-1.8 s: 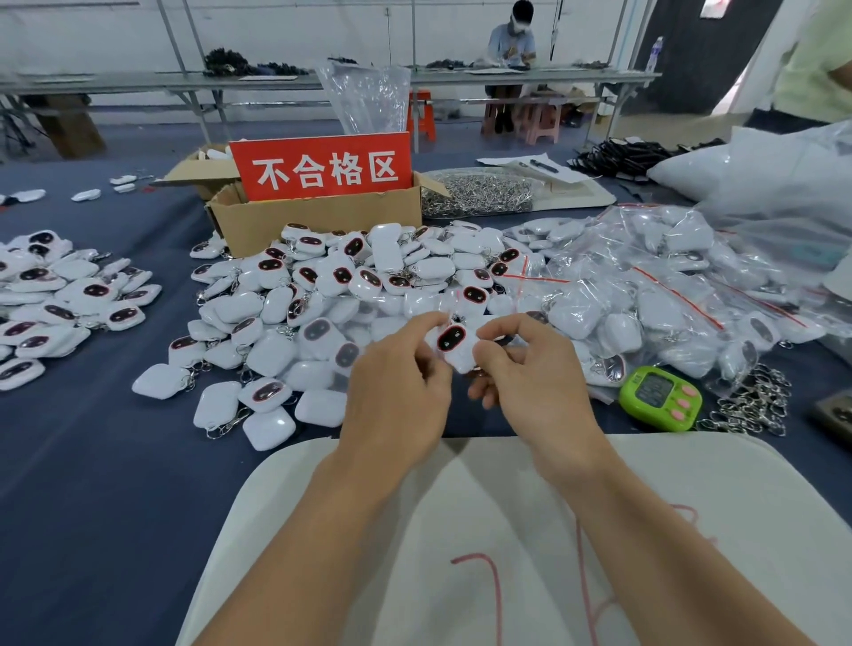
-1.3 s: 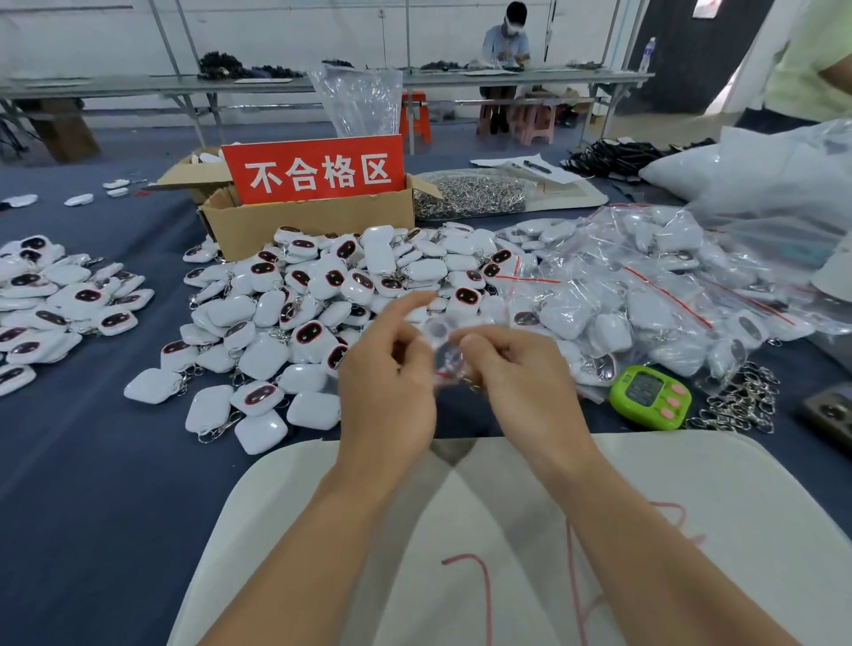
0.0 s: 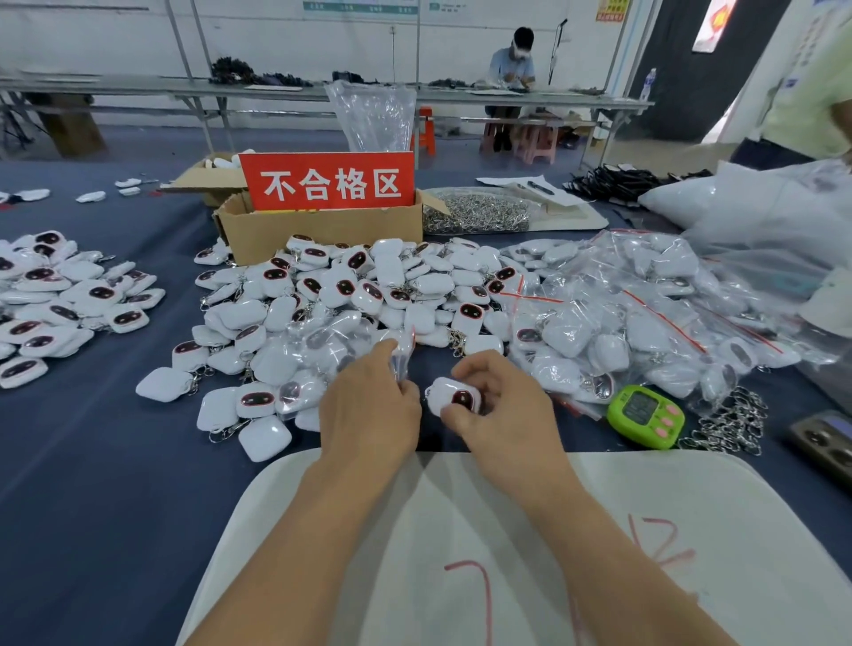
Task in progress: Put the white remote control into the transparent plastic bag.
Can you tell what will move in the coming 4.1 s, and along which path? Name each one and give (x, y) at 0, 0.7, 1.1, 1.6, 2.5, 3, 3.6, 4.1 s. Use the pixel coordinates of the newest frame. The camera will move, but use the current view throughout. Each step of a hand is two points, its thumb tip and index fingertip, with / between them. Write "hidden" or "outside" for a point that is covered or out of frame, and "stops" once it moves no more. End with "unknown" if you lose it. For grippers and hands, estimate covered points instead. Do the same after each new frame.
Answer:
white remote control: (453, 398) (469, 394) (472, 397) (463, 393) (463, 381) (473, 377) (461, 364) (457, 379)
left hand: (401, 370)/(391, 327) (458, 367)/(470, 380) (463, 394)/(480, 378) (458, 384)/(468, 375) (454, 377)/(462, 357) (464, 387)/(473, 364) (441, 352)/(452, 347) (441, 365)/(444, 374)
right hand: (448, 408)/(454, 379) (473, 397)/(463, 379) (476, 396)/(471, 386) (476, 401)/(463, 382) (452, 401)/(459, 383) (484, 381)/(481, 362) (465, 372)/(453, 392) (447, 405)/(442, 355)

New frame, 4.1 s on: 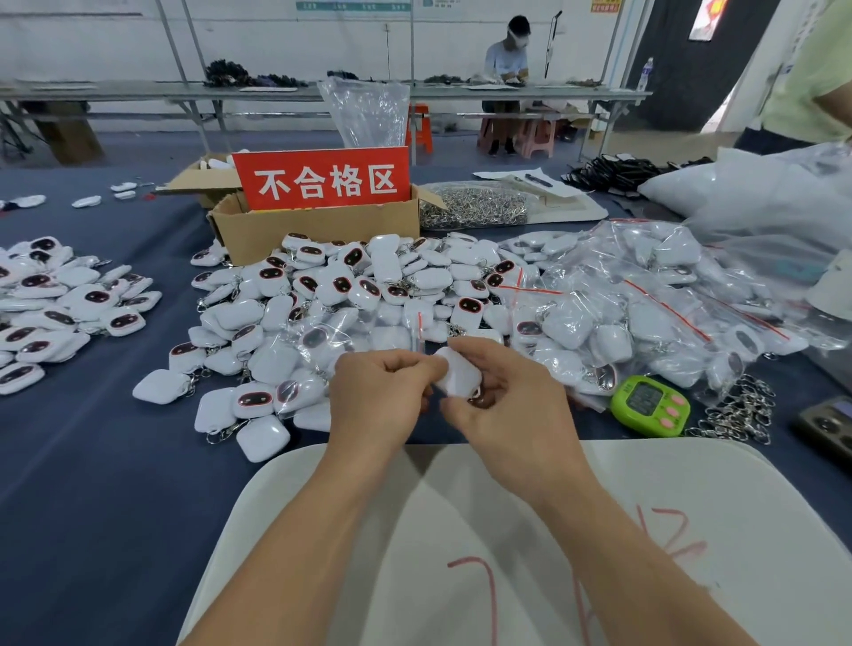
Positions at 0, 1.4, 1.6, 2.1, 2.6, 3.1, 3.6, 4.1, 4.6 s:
transparent zip bag: (335, 349) (373, 364) (368, 367) (448, 380) (385, 263) (376, 381) (380, 374) (456, 408) (456, 408)
white remote control: (458, 373) (476, 360) (473, 360) hidden hidden hidden hidden hidden hidden
white remote control: (485, 336) (485, 336) (485, 336) hidden hidden hidden (500, 400) (515, 346) (491, 338)
left hand: (441, 359)/(444, 368) (453, 350)/(454, 368) (458, 351)/(461, 362) (442, 336)/(468, 337) (375, 259)/(400, 254) (472, 362)/(477, 356) (470, 374)/(470, 406) (508, 373)/(514, 334) (484, 353)/(493, 319)
right hand: (448, 399)/(442, 348) (477, 377)/(471, 364) (470, 371)/(464, 382) (486, 374)/(468, 348) (453, 382)/(461, 321) (470, 398)/(456, 372) (516, 363)/(501, 383) (545, 338)/(538, 340) (510, 360)/(524, 346)

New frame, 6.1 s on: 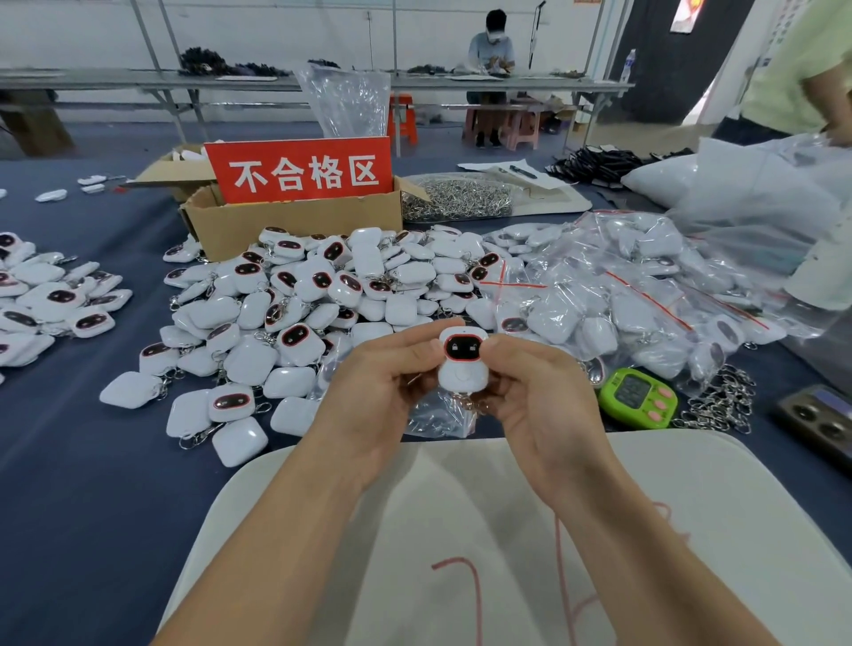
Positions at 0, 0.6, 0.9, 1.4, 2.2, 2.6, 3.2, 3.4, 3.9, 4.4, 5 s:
transparent zip bag: (419, 406) (419, 406) (419, 406) (419, 406) (419, 406) (419, 406) (419, 406) (419, 406) (419, 406) (419, 406) (390, 375)
white remote control: (463, 360) (458, 363) (457, 363) (461, 348) (458, 347) (461, 344) (462, 350) (459, 353) (456, 353) (463, 351) (496, 350)
left hand: (447, 352)/(468, 328) (452, 352)/(464, 330) (459, 350)/(465, 334) (460, 354)/(461, 330) (452, 361)/(460, 318) (456, 366)/(449, 313) (475, 360)/(456, 325) (467, 356)/(463, 329) (459, 358)/(455, 330) (445, 366)/(453, 337) (484, 402)/(478, 370)
right hand: (475, 350)/(450, 349) (465, 370)/(437, 354) (448, 395)/(435, 362) (460, 369)/(457, 336) (461, 373)/(465, 324) (470, 369)/(472, 331) (465, 367)/(462, 343) (463, 369)/(460, 345) (458, 369)/(456, 337) (473, 364)/(467, 340) (507, 356)/(506, 347)

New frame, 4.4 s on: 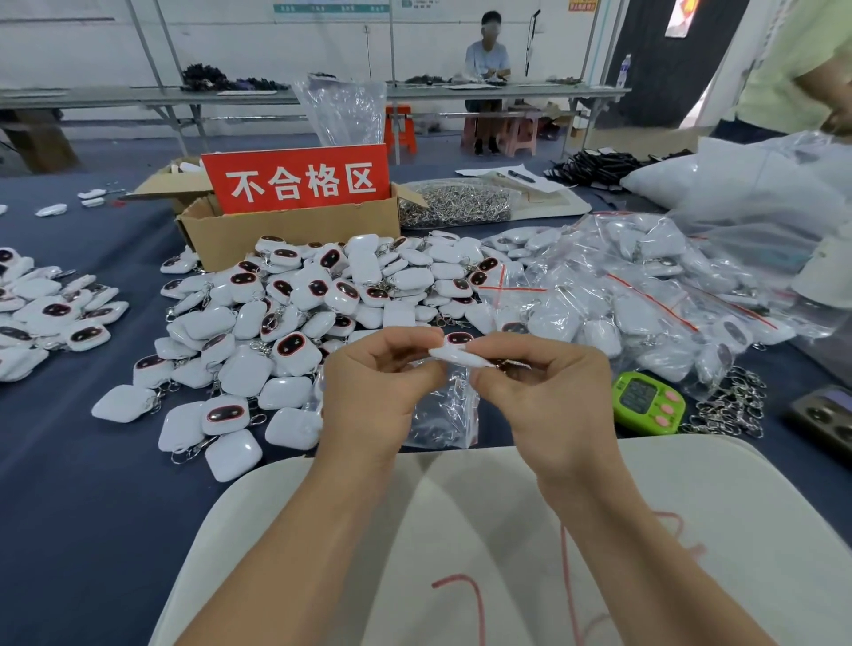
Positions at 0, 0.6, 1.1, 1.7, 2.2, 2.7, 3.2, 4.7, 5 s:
transparent zip bag: (434, 410) (383, 384) (371, 372) (388, 368) (392, 365) (435, 364) (266, 316) (301, 412) (301, 412)
white remote control: (461, 357) (496, 356) (479, 384) (494, 380) (486, 365) hidden hidden hidden hidden
white remote control: (458, 340) (458, 340) (458, 340) (458, 340) (458, 340) (458, 340) (458, 340) (455, 386) (453, 385)
left hand: (443, 373)/(450, 343) (484, 410)/(478, 377) (441, 393)/(463, 361) (462, 390)/(470, 399) (464, 397)/(466, 404) (438, 358)/(448, 359) (280, 240)/(285, 234) (443, 370)/(469, 364) (448, 394)/(470, 372)
right hand: (472, 370)/(465, 346) (507, 362)/(506, 352) (490, 387)/(477, 355) (504, 375)/(497, 361) (504, 365)/(497, 344) (490, 380)/(460, 323) (423, 406)/(423, 355) (455, 382)/(428, 398) (454, 388)/(427, 401)

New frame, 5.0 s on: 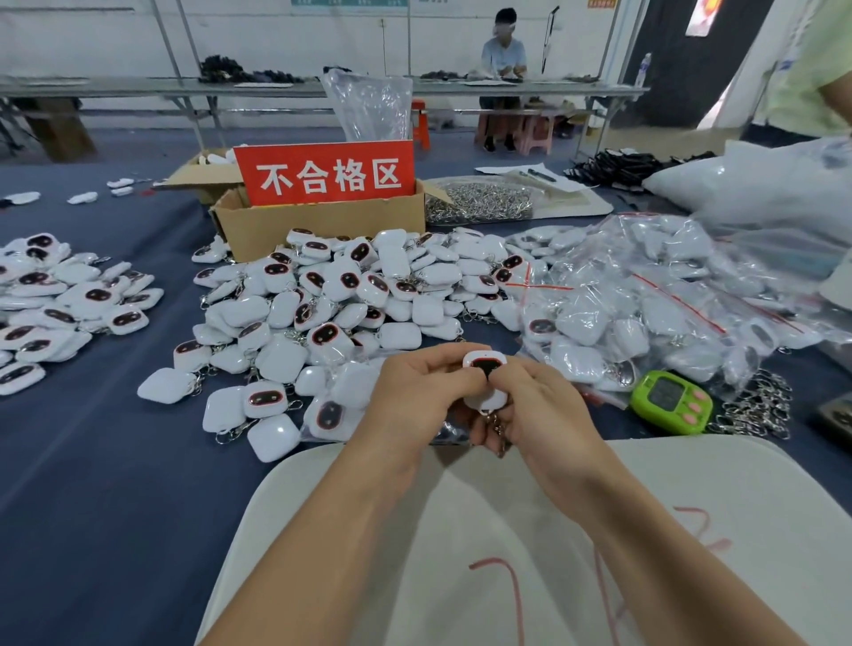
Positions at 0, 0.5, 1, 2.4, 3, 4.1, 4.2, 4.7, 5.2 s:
transparent zip bag: (353, 397) (353, 397) (353, 397) (353, 397) (420, 385) (423, 376) (420, 377) (398, 390) (477, 397)
white remote control: (485, 378) (483, 374) (479, 351) (508, 342) (526, 337) (502, 361) (500, 361) hidden hidden
left hand: (480, 386)/(502, 365) (483, 377)/(494, 361) (470, 362)/(470, 339) (495, 375)/(480, 404) (511, 414)/(525, 430) (525, 394)/(521, 399) (526, 391)/(526, 396) (518, 376)/(528, 382) (448, 332)/(460, 335)
right hand: (487, 380)/(462, 392) (475, 405)/(451, 389) (494, 372)/(480, 357) (525, 338)/(510, 348) (546, 336)/(530, 357) (528, 383)/(524, 399) (523, 378)/(514, 396) (499, 405)/(504, 422) (534, 393)/(542, 411)

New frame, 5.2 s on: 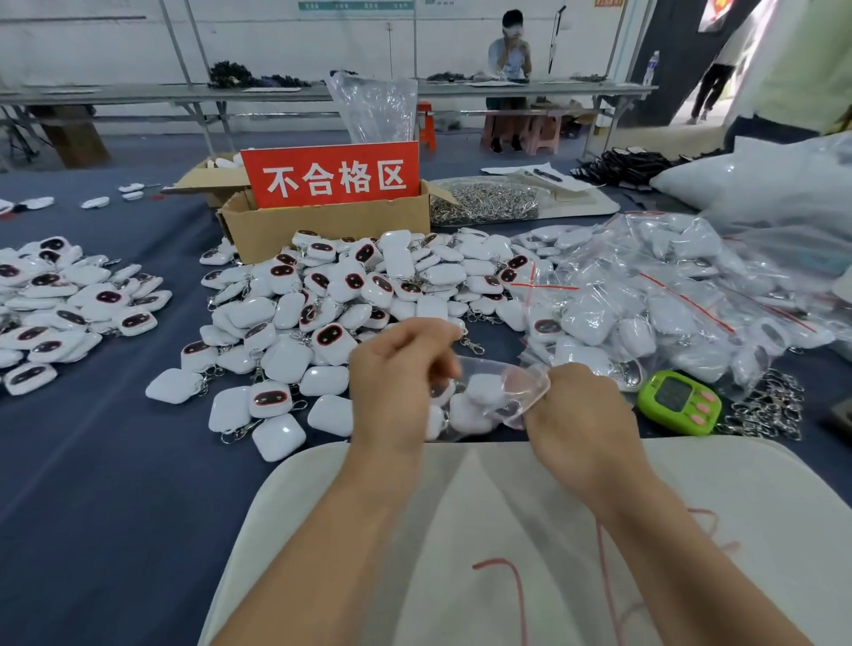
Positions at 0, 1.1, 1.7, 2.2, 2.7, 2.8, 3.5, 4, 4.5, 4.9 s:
transparent zip bag: (479, 397) (451, 396) (461, 414) stops
white remote control: hidden (383, 372) (448, 379) (483, 369) (488, 377) (486, 377) (495, 372) (494, 365) (500, 361) (501, 348)
left hand: (451, 332)/(463, 335) (369, 377)/(394, 346) (438, 377)/(454, 322) (456, 359)/(466, 342) (478, 373)/(483, 351) (476, 372)/(484, 354) (473, 358)/(487, 348) (484, 364)/(488, 333) (483, 367)/(490, 341) (491, 351)/(488, 336)
right hand: (539, 393)/(546, 411) (505, 390)/(517, 418) (458, 397)/(438, 365) (487, 355)/(478, 362) (492, 365)/(479, 371) (489, 368)/(476, 370) (485, 388)/(490, 383) (491, 378)/(485, 367) (508, 366)/(508, 352) (514, 347)/(511, 320)

